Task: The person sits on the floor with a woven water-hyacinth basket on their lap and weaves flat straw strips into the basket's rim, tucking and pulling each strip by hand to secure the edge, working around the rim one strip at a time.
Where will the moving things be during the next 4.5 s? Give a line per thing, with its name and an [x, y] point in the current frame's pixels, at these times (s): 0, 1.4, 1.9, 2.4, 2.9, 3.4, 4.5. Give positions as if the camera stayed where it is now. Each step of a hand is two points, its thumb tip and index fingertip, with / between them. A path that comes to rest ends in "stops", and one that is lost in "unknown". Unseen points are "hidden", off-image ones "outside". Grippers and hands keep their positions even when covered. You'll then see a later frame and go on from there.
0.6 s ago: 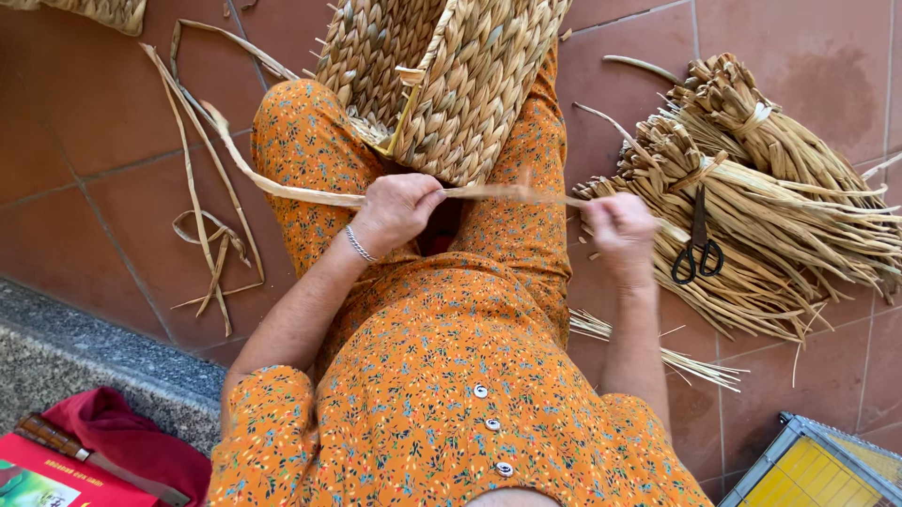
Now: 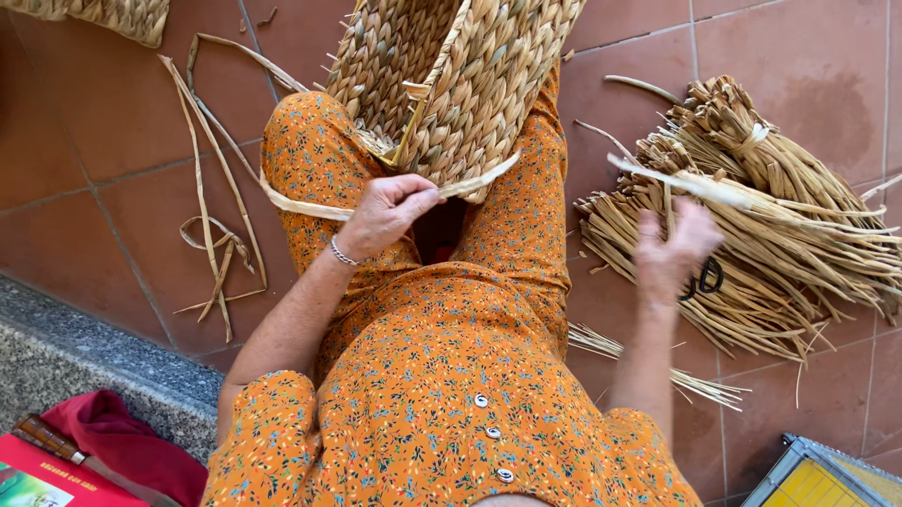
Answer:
woven water-hyacinth basket: [448, 82] [461, 49] [474, 24] stops
long flat straw strip: [345, 214] [704, 191] [676, 150] [591, 167] [594, 167] [598, 155] [591, 135]
shorter curved straw strip: [691, 184] [677, 142] stops
left hand: [436, 197]/[441, 197] [425, 169]/[422, 153] [430, 56]/[430, 57] [436, 65]/[437, 65] [450, 75]/[453, 62] [440, 58]/[447, 58] [443, 92]/[431, 80]
right hand: [641, 214]/[666, 206] outside [556, 102]/[552, 94] [462, 76]/[469, 88] [446, 73]/[461, 86] [446, 71]/[459, 83] [449, 85]/[459, 89]

